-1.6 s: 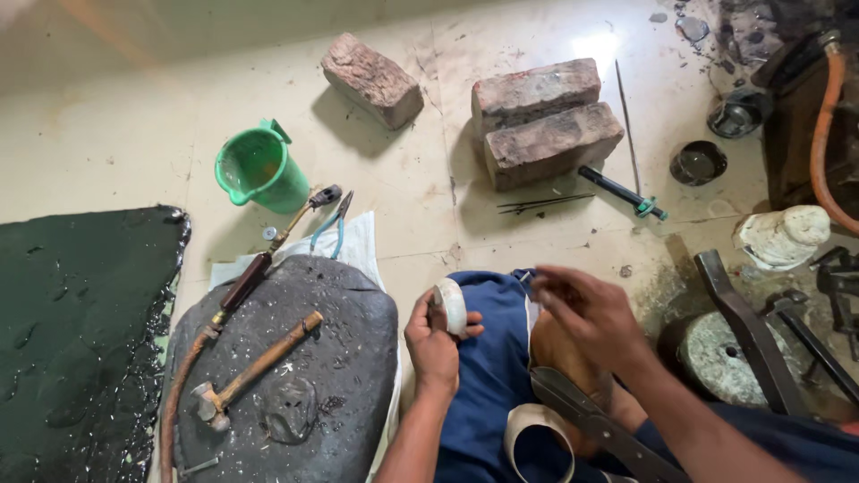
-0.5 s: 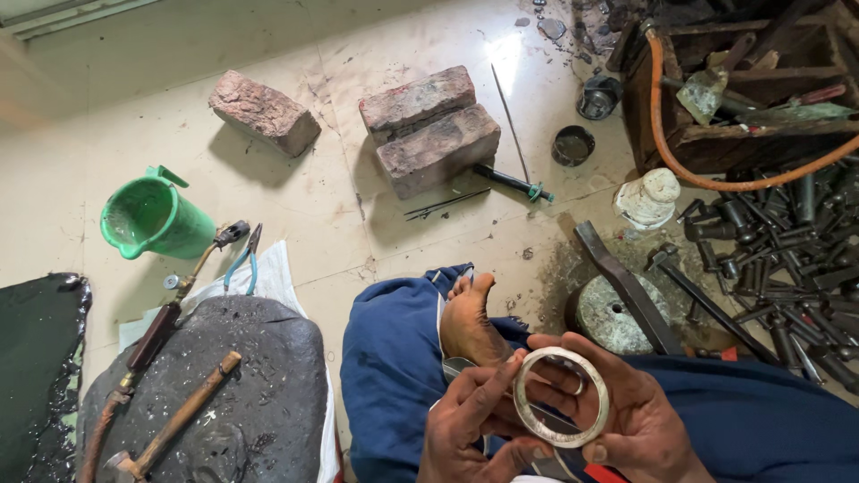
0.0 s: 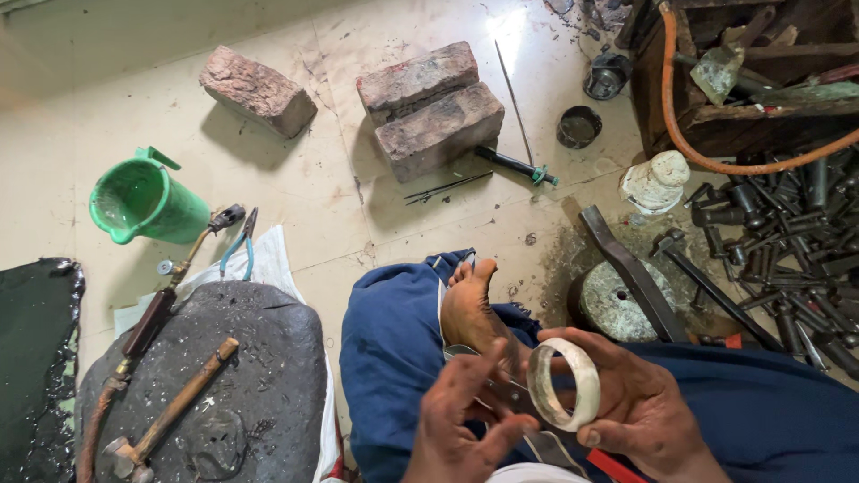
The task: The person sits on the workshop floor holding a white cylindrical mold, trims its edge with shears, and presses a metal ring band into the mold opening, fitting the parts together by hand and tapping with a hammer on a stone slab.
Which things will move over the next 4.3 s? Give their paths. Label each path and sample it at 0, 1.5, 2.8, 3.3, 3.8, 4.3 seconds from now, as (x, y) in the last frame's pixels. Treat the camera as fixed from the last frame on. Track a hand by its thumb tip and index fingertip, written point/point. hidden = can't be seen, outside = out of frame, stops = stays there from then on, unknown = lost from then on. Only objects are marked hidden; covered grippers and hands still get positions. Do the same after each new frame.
silvery metal ring band: (564, 384) (518, 263) (559, 431) (553, 429) (538, 398) (540, 283)
white cylindrical mold: hidden (483, 430) (514, 457) (507, 452) (497, 426) (538, 370)
left hand: (529, 421)/(502, 343) (493, 482)/(452, 401) outside/(520, 394) outside/(513, 395) (521, 467)/(522, 361) (475, 387)/(549, 210)
right hand: (586, 430)/(569, 334) (508, 273)/(511, 210) (585, 480)/(571, 374) (573, 481)/(552, 390) (585, 452)/(561, 351) (671, 306)/(674, 176)

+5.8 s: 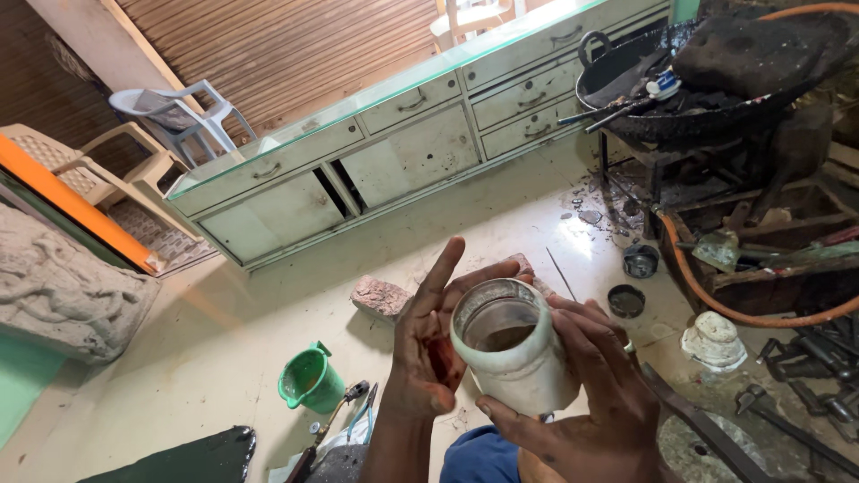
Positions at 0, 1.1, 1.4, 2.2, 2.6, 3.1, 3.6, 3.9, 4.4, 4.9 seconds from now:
silvery metal ring band: (501, 325) (475, 334) (478, 337) (485, 343) (517, 343) (651, 327) (695, 323) (696, 336) (723, 445) outside
white cylindrical mold: (529, 370) (514, 374) (517, 377) (525, 380) (548, 382) (626, 375) (649, 364) (645, 370) (654, 450) outside
left hand: (442, 399)/(457, 241) (476, 391)/(473, 277) (481, 394)/(477, 282) (484, 406)/(477, 279) (491, 418)/(479, 287) (600, 447)/(588, 325) (652, 417)/(617, 316) (660, 423)/(623, 323) outside/(647, 394) outside/(646, 468)
right hand: (491, 399)/(551, 312) (474, 410)/(536, 319) (476, 412)/(537, 317) (484, 408)/(541, 321) (515, 418)/(568, 324) (654, 424)/(665, 327) (696, 426)/(680, 330) (789, 426)/(751, 277) outside/(749, 340) outside/(736, 446)

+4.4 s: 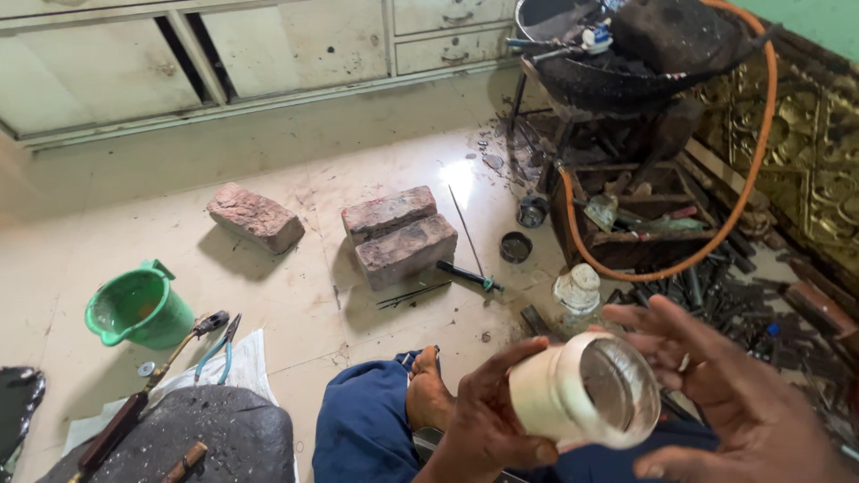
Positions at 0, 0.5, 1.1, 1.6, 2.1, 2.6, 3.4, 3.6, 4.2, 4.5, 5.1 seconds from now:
silvery metal ring band: (608, 390) (582, 475) outside outside outside outside outside outside outside outside outside
white cylindrical mold: (549, 394) (525, 463) (504, 480) outside outside outside outside outside outside outside outside
left hand: (549, 456)/(545, 342) outside/(533, 408) outside/(521, 424) outside/(504, 434) outside/(509, 442) outside/(513, 446) outside/(500, 440) outside/(509, 445) outside outside outside
right hand: (643, 450)/(651, 300) outside/(619, 391) outside/(573, 430) outside/(535, 428) outside/(546, 440) outside/(547, 442) outside/(532, 459) outside/(544, 471) outside outside outside

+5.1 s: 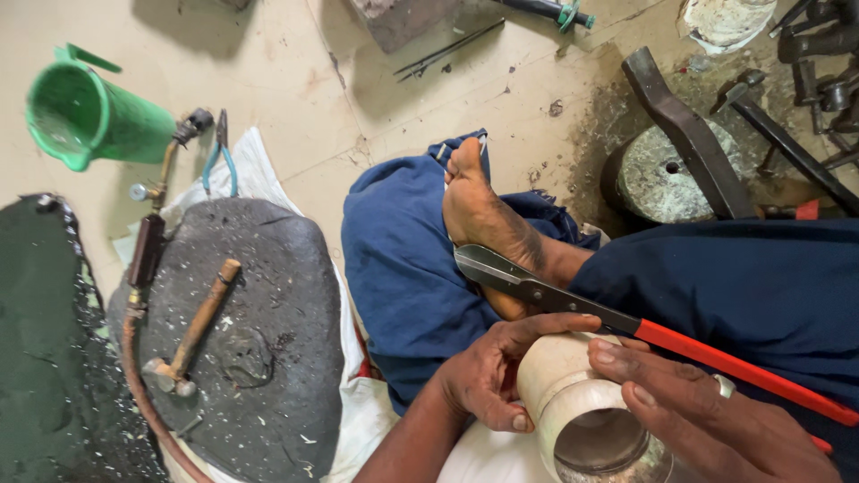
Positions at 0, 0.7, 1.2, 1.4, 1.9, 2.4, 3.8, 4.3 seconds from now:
silvery metal ring band: (604, 437) (566, 404) (588, 364) (597, 357) (621, 336) (620, 335) (676, 318) (687, 317)
white cylindrical mold: (562, 378) (542, 356) (547, 344) (552, 342) (565, 336) (563, 338) (596, 322) (607, 321)
left hand: (521, 426)/(589, 328) (505, 399)/(568, 303) (522, 379)/(584, 289) (525, 376)/(592, 283) (535, 368)/(598, 271) (533, 373)/(605, 272) (579, 363)/(608, 249) (596, 354)/(602, 247)
right hand: (677, 462)/(623, 394) (596, 449)/(582, 348) (589, 430)/(612, 292) (598, 418)/(627, 277) (616, 399)/(657, 245) (615, 396)/(656, 241) (645, 380)/(688, 221) (684, 376)/(686, 249)

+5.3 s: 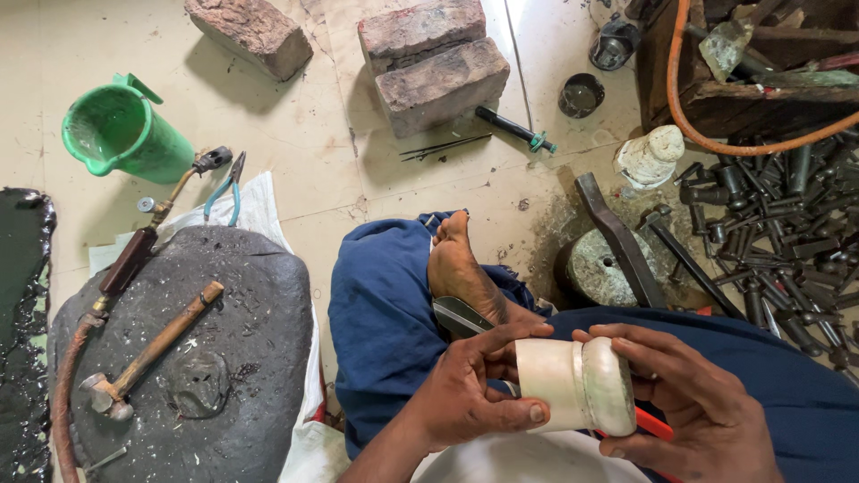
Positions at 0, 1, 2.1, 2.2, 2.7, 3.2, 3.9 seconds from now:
silvery metal ring band: (608, 386) (597, 407) (587, 438) (587, 439) (584, 451) (547, 430) (505, 404)
white cylindrical mold: (552, 385) (528, 410) (535, 432) (534, 433) (534, 446) (502, 419) (508, 433)
left hand: (540, 410)/(547, 333) (534, 456)/(552, 364) outside/(560, 387) outside/(558, 388) outside/(556, 401) (528, 482)/(542, 384) (494, 457)/(520, 367)
right hand: (607, 441)/(610, 345) (598, 472)/(589, 366) outside/(589, 396) outside/(590, 398) outside/(587, 407) outside/(568, 376) (540, 476)/(547, 383)

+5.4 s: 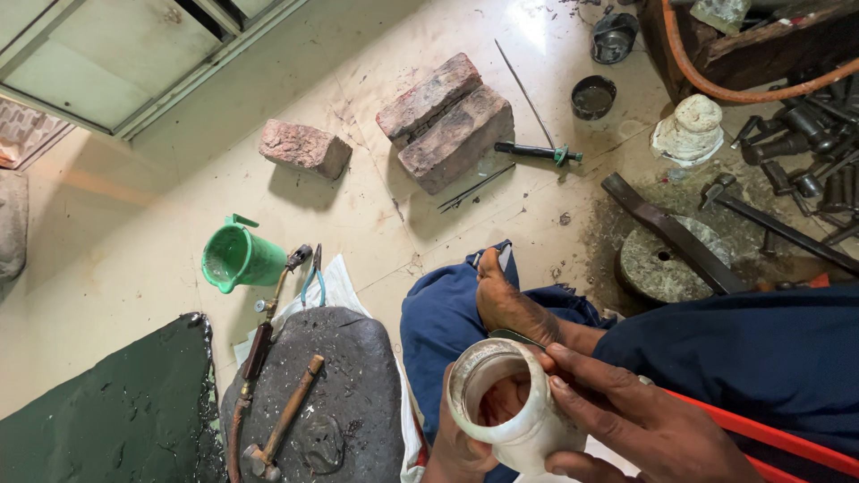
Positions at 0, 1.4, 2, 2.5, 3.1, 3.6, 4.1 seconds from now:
silvery metal ring band: (497, 390) (575, 417) (621, 340) (644, 281) (651, 277) (630, 305) (591, 336)
white cylindrical mold: (534, 429) (518, 439) (559, 355) (587, 306) (583, 309) (564, 328) (536, 347)
left hand: (468, 444)/(526, 354) (531, 462)/(549, 362) (624, 412)/(571, 301) (661, 349)/(581, 246) (654, 353)/(576, 250) (636, 380)/(562, 266) (599, 402)/(558, 282)
right hand: (557, 463)/(546, 388) (657, 405)/(618, 350) (738, 293)/(685, 229) (723, 328)/(672, 231) (720, 324)/(666, 272) (690, 362)/(646, 267) (679, 390)/(637, 243)

